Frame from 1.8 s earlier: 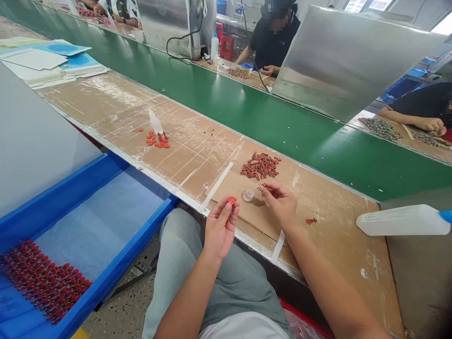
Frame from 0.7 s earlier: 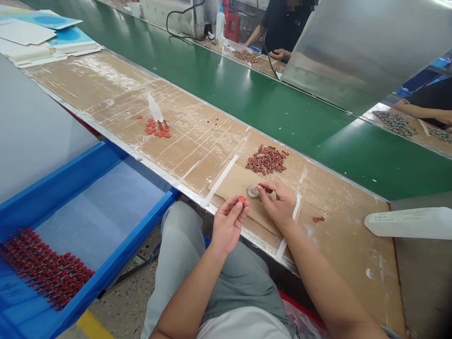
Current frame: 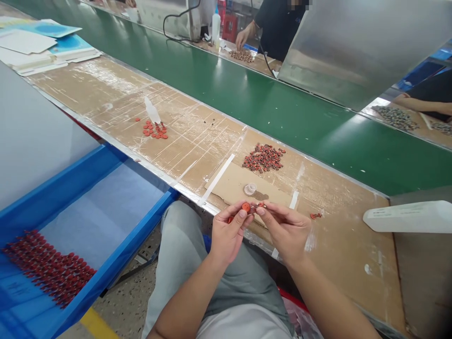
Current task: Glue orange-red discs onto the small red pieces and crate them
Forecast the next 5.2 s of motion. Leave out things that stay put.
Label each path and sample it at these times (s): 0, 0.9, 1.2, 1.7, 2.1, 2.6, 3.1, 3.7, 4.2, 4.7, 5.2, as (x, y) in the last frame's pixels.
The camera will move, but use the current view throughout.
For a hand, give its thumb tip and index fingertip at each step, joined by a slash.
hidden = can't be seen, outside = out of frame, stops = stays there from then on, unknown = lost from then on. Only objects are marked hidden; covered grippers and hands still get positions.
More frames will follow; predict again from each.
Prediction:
small red figure piece: (258, 205) (252, 208) (251, 209) (254, 211) (255, 211) (261, 213) (268, 217) (271, 214) (278, 219) (281, 224) (299, 220)
orange-red disc: (246, 207) (244, 208) (243, 210) (246, 212) (248, 211) (252, 214) (258, 217) (262, 215) (268, 220) (270, 226) (289, 222)
handful of orange-red discs: (230, 219) (228, 222) (227, 224) (227, 223) (229, 223) (233, 226) (237, 228) (241, 227) (246, 232) (247, 238) (248, 231)
left hand: (246, 211)/(243, 201) (244, 214)/(241, 204) (245, 216)/(241, 206) (246, 216)/(239, 205) (248, 218)/(244, 214) (251, 219)/(249, 215) (258, 224)/(254, 220) (260, 222)/(256, 217) (266, 226)/(263, 218) (269, 233)/(266, 227) (255, 216)/(255, 208)
right hand: (258, 214)/(264, 204) (253, 217)/(259, 207) (252, 217)/(257, 209) (253, 219)/(256, 209) (253, 217)/(259, 211) (257, 219)/(263, 212) (261, 220)/(270, 214) (263, 216)/(271, 211) (270, 223)/(279, 216) (270, 226)/(277, 220) (293, 221)/(296, 215)

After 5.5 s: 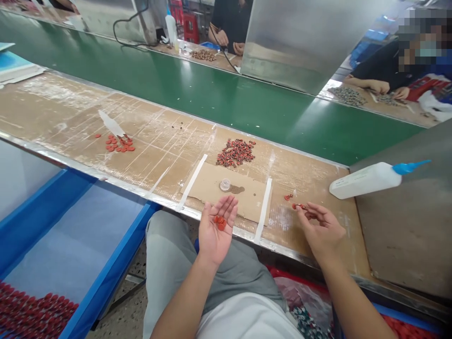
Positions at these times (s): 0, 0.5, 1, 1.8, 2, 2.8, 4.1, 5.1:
small red figure piece: hidden hidden hidden hidden hidden hidden (242, 167) (226, 181)
orange-red disc: hidden hidden hidden (228, 225) (236, 218) (222, 212) (212, 212) (213, 207)
handful of orange-red discs: (220, 222) (227, 222) (231, 227) (225, 234) (224, 230) hidden hidden hidden
left hand: (210, 202)/(225, 197) (218, 203)/(237, 198) (221, 204)/(245, 202) (221, 209)/(240, 206) (230, 214)/(239, 208) (218, 213)/(222, 206) (209, 214)/(212, 206) (211, 212)/(212, 203)
right hand: (298, 209)/(308, 203) (296, 206)/(302, 200) (292, 220)/(298, 212) (231, 230)/(229, 224) (239, 223)/(236, 217) (241, 198)/(240, 192) (241, 171)/(241, 168) (227, 183)/(224, 178)

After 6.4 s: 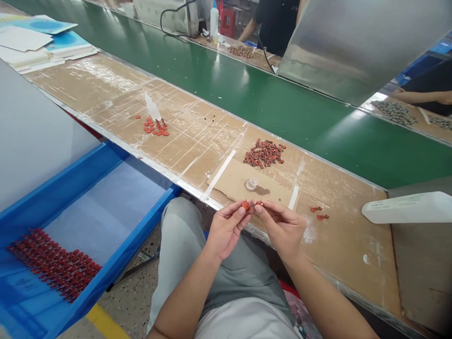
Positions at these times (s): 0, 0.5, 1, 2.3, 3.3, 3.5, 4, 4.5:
small red figure piece: (257, 202) (253, 202) (250, 202) (254, 207) (264, 212) (267, 212) (286, 211) (345, 231)
orange-red disc: (245, 205) (244, 205) (242, 204) (246, 207) (255, 211) (258, 213) (276, 212) (337, 230)
left hand: (245, 209)/(245, 201) (244, 208)/(244, 200) (242, 208)/(241, 200) (247, 213)/(243, 208) (255, 219)/(253, 212) (258, 221)/(256, 214) (253, 214)/(250, 204) (243, 203)/(246, 199)
right hand: (257, 212)/(262, 202) (254, 212)/(259, 203) (251, 212)/(254, 203) (252, 213)/(258, 207) (259, 216)/(266, 208) (261, 216)/(271, 208) (282, 215)/(292, 208) (340, 232)/(358, 226)

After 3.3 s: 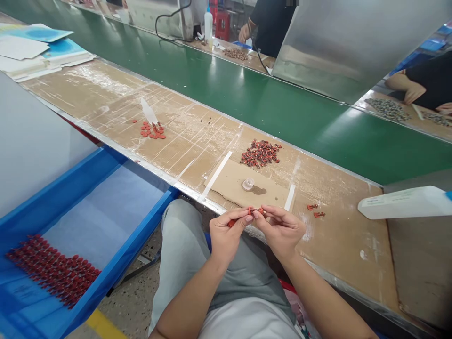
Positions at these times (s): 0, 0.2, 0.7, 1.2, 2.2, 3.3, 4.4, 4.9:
small red figure piece: (259, 211) (262, 211) (281, 209) (341, 228) (327, 221) stops
orange-red disc: (251, 211) (254, 212) (271, 211) (333, 227) (321, 222) stops
orange-red disc: hidden hidden hidden hidden hidden (246, 223) (230, 202) (228, 200)
handful of orange-red discs: hidden hidden hidden (237, 220) (247, 226) (244, 229) (227, 218) (224, 217)
left hand: (250, 219)/(249, 211) (254, 220)/(252, 213) (249, 213)/(245, 204) (239, 203)/(242, 199) (241, 204)/(259, 200) (248, 210)/(258, 204) (226, 202)/(227, 197) (224, 201)/(226, 196)
right hand: (255, 216)/(262, 207) (257, 216)/(266, 207) (277, 214)/(287, 206) (336, 229)/(353, 222) (274, 240)/(275, 227) (258, 228)/(258, 212) (264, 174)/(266, 170) (257, 167)/(257, 162)

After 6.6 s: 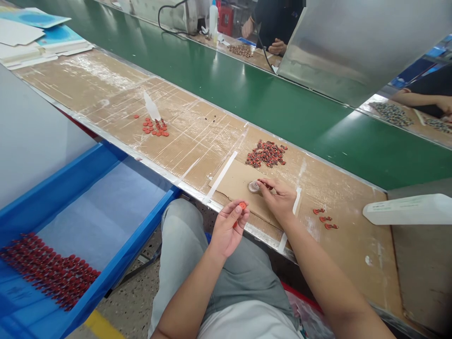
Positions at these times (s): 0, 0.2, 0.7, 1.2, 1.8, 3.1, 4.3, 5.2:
small red figure piece: (261, 184) (261, 184) (270, 181) (259, 209) (253, 209) (255, 209) (263, 211) (267, 212)
orange-red disc: (242, 205) (242, 205) (244, 205) (248, 209) (245, 210) (249, 210) (255, 214) (259, 215)
left hand: (240, 208)/(240, 202) (240, 208)/(240, 202) (242, 208)/(242, 200) (245, 211)/(245, 204) (243, 212)/(242, 204) (248, 214)/(244, 207) (254, 219)/(252, 213) (256, 221)/(253, 214)
right hand: (260, 185)/(259, 180) (260, 185)/(259, 180) (270, 185)/(272, 178) (257, 216)/(262, 207) (253, 216)/(257, 207) (252, 214)/(257, 208) (257, 214)/(264, 207) (259, 215)/(267, 208)

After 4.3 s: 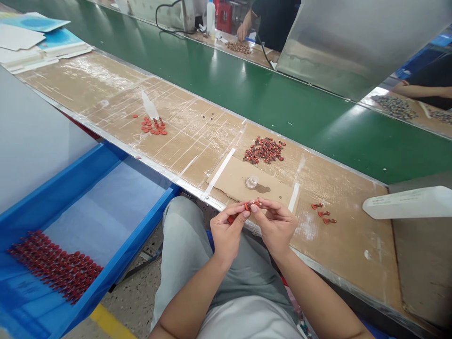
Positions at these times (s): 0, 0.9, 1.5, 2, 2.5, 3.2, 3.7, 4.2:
small red figure piece: (256, 203) (259, 204) (338, 230) (347, 229) (341, 227) stops
orange-red disc: (247, 206) (251, 207) (332, 230) (343, 229) (336, 227) stops
orange-red disc: hidden hidden hidden hidden (245, 218) (261, 226) (259, 220) (238, 204)
handful of orange-red discs: (232, 218) (233, 220) hidden hidden (243, 224) (245, 227) hidden hidden
left hand: (249, 213)/(247, 208) (251, 215)/(248, 208) (242, 206)/(241, 202) (247, 205)/(246, 202) (232, 199)/(252, 194) (248, 212)/(256, 205) (259, 222)/(258, 211) (238, 207)/(235, 199)
right hand: (252, 208)/(259, 201) (254, 209)/(262, 202) (330, 233)/(339, 230) (338, 230)/(345, 227) unknown

